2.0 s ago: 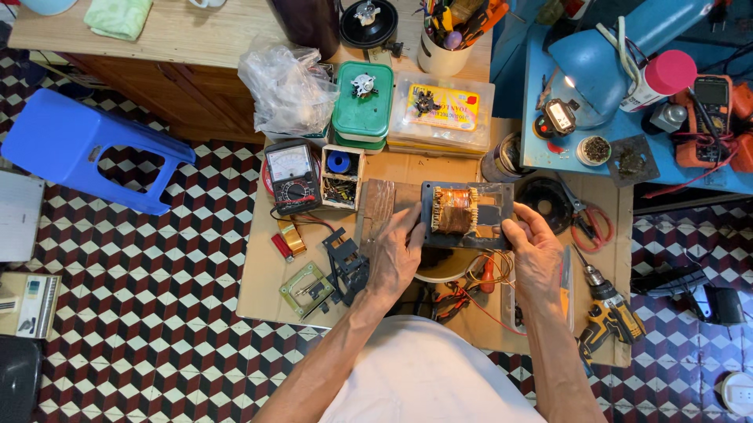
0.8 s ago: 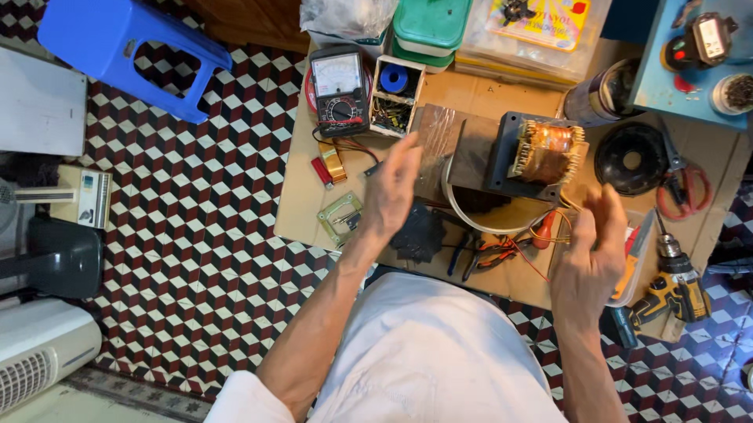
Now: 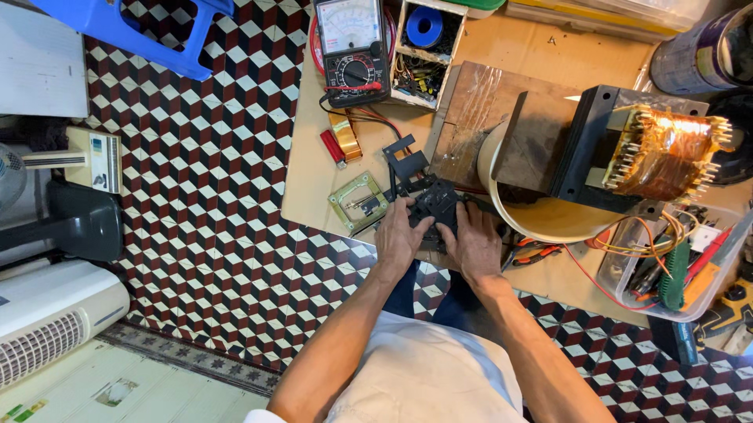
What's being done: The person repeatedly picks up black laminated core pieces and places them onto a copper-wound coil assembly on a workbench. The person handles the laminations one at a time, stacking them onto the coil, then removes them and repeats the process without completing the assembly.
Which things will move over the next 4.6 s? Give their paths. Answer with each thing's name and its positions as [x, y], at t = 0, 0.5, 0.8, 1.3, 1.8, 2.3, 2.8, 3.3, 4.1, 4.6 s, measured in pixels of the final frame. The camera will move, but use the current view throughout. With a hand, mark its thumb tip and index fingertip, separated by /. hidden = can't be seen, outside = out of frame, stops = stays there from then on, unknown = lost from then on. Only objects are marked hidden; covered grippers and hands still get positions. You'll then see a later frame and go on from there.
black E-shaped lamination: hidden hidden hidden [465, 208] [492, 146] [572, 118] [606, 125] hidden hidden hidden
black E-shaped lamination: hidden hidden [444, 217] [467, 227] [577, 267] [687, 267] [744, 176] [739, 144] hidden hidden
left hand: [431, 220]/[409, 202] [440, 209]/[427, 202] [426, 190]/[430, 193] [443, 194]/[453, 187] [466, 134]/[470, 121] [555, 102]/[558, 71] [593, 113]/[584, 85] [594, 155]/[592, 101] [592, 172]/[585, 97] [406, 219]/[404, 210]
right hand: [441, 227]/[460, 204] [458, 230]/[468, 202] [468, 230]/[470, 216] [488, 236]/[475, 227] [616, 284]/[602, 261] [731, 296]/[725, 272] outside outside [681, 180]/[740, 123] [463, 252]/[480, 230]

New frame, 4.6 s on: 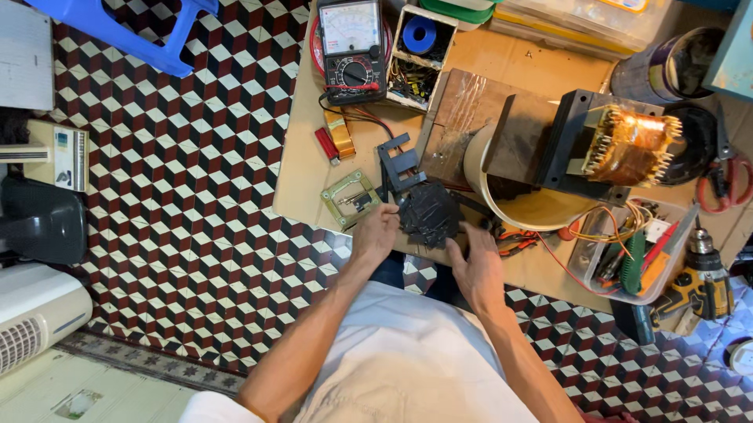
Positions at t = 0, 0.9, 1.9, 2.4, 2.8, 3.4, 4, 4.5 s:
black E-shaped lamination: hidden hidden [437, 193] [535, 128] [543, 130] [540, 132] [545, 125] [569, 131]
black E-shaped lamination: hidden [464, 220] [614, 294] [731, 224] [710, 197] [700, 185] [680, 184] [683, 175]
left hand: [396, 213]/[393, 206] [431, 205]/[425, 187] [405, 200]/[410, 184] [489, 145]/[488, 130] [501, 154]/[499, 139] [503, 151]/[496, 135] [504, 145]/[502, 132] [536, 151]/[528, 136]
right hand: [451, 243]/[467, 223] [469, 234]/[482, 230] [639, 299]/[631, 286] outside [741, 219]/[744, 195] [732, 208]/[737, 186] [715, 206]/[721, 187] [711, 192]/[713, 174]

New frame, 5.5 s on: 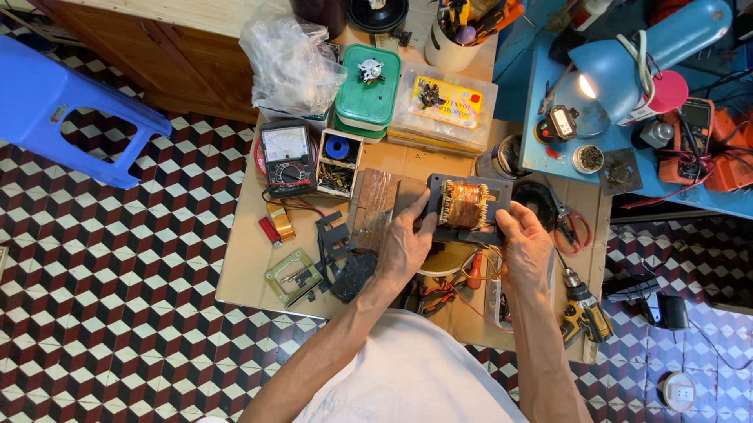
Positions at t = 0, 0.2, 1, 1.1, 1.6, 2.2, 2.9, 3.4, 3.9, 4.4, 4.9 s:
black E-shaped lamination: hidden hidden hidden hidden hidden [371, 284] [376, 292] [396, 311] [503, 351] [596, 317] [600, 278]
black E-shaped lamination: hidden hidden hidden hidden hidden hidden hidden hidden hidden [605, 306] [609, 272]
narrow gray metal strip: hidden hidden hidden hidden hidden hidden hidden hidden [464, 301] [560, 264] [488, 203]
left hand: [433, 215]/[426, 191] [432, 217]/[426, 195] [361, 228]/[367, 221] [337, 250]/[344, 253] [360, 278]/[348, 268] [366, 273]/[359, 265] [368, 256]/[369, 263] [369, 276]/[368, 271] [466, 316]/[461, 318] [537, 258]/[535, 259] [535, 233]/[522, 225]
right hand: [502, 211]/[502, 200] [490, 211]/[492, 200] [482, 262]/[483, 248] [448, 293]/[445, 285] [374, 289]/[394, 277] [377, 291]/[377, 289] [388, 294]/[385, 298] [409, 314]/[409, 326] [523, 361]/[515, 360] [617, 324]/[610, 325] [629, 288]/[614, 287]

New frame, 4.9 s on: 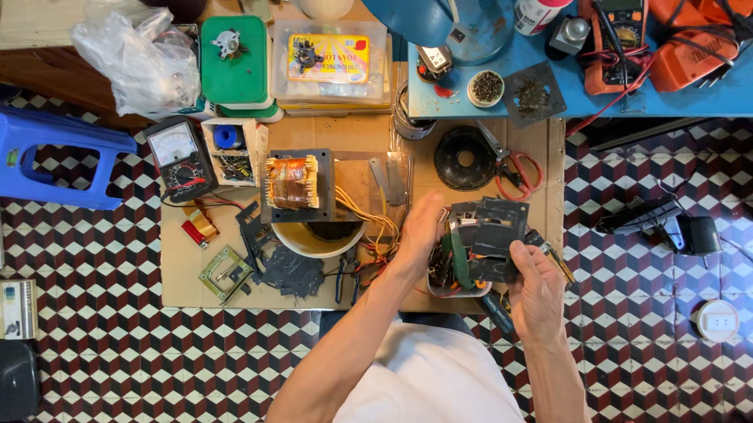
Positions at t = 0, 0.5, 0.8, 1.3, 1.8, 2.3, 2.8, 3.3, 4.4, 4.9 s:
black E-shaped lamination: [491, 241] [457, 247] [429, 257] [399, 235] [384, 223] [367, 219] [364, 210] [363, 194] [356, 183] [341, 183]
black E-shaped lamination: [478, 235] [394, 236] [301, 287] [222, 234] [264, 197] [276, 193] [290, 189] [291, 191] hidden hidden
black E-shaped lamination: [500, 231] [469, 225] [436, 229] [420, 210] [404, 195] [383, 189] [381, 183] [384, 167] [371, 158] [357, 158]
left hand: [433, 199]/[429, 191] [382, 227]/[416, 212] [261, 249]/[339, 250] [202, 225]/[220, 213] [240, 193]/[246, 170] [256, 188]/[265, 176] [271, 188]/[274, 175] [275, 193]/[280, 174] [282, 196]/[274, 170] [270, 200]/[275, 179]
right hand: [522, 247]/[509, 248] [494, 246]/[484, 245] [456, 250]/[455, 238] [426, 235]/[434, 228] [411, 217]/[421, 208] [392, 208]/[400, 200] [388, 200]/[397, 192] [391, 185]/[398, 180] [381, 175]/[390, 168] [362, 177]/[372, 169]

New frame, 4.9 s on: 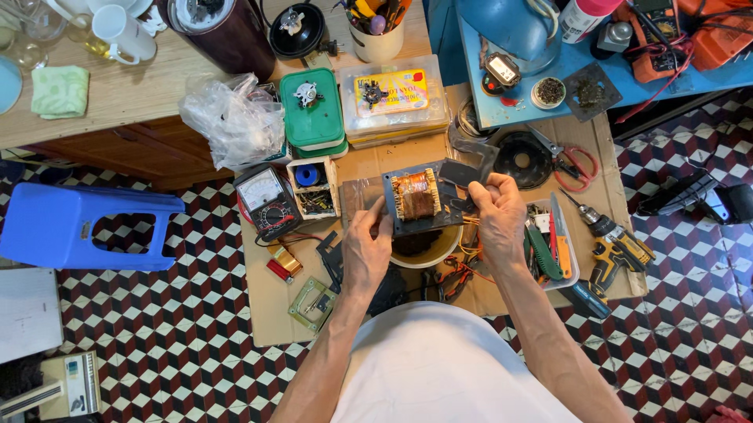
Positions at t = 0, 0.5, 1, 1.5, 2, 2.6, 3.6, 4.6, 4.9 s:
black E-shaped lamination: [464, 169] [468, 170] [524, 269] [515, 285] [566, 268] [508, 198] [483, 201] [460, 200] [451, 201]
black E-shaped lamination: hidden hidden hidden hidden [372, 302] [372, 210] [386, 212] [403, 212] hidden
left hand: [387, 217]/[384, 198] [387, 228]/[382, 194] [380, 310]/[363, 301] [377, 302]/[365, 302] [349, 297]/[346, 295] [354, 207]/[348, 187] [367, 204]/[362, 195] [401, 220]/[386, 197] [400, 223]/[384, 196]
right hand: [473, 185]/[477, 177] [478, 189]/[478, 180] [535, 281]/[538, 276] [527, 299]/[527, 297] [580, 280]/[585, 276] [530, 198]/[531, 190] [505, 201]/[502, 195] [484, 201]/[477, 193] [469, 202]/[464, 192]

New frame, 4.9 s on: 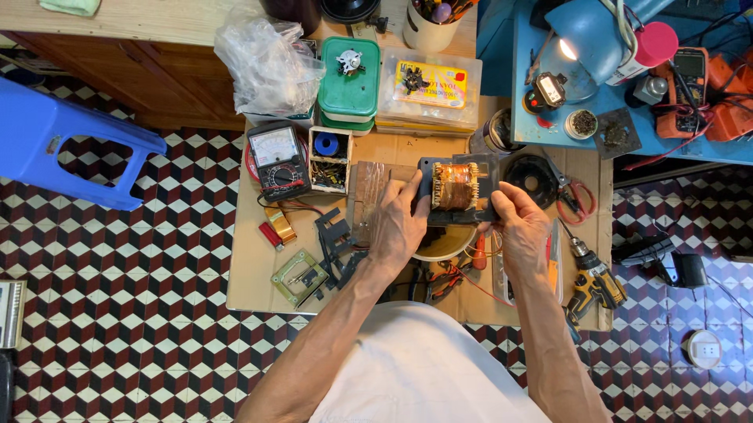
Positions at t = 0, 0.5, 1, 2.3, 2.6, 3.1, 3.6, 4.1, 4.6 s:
black E-shaped lamination: hidden hidden hidden [366, 280] [364, 284] [412, 314] [436, 321] [450, 315] [489, 289]
black E-shaped lamination: hidden hidden hidden hidden hidden hidden [360, 281] [346, 234] [391, 196]
left hand: [426, 200]/[417, 170] [420, 204]/[411, 176] [421, 207]/[411, 179] [357, 277]/[346, 262] [354, 277]/[348, 262] [362, 278]/[349, 264] [354, 270]/[351, 261] [327, 252]/[328, 244] [379, 222]/[374, 212]
right hand: [498, 194]/[493, 184] [478, 196]/[476, 184] [468, 206]/[473, 178] [369, 281]/[383, 267] [371, 274]/[382, 268] [424, 297]/[426, 294] [447, 305]/[442, 300] [465, 299]/[457, 294] [509, 274]/[502, 265]

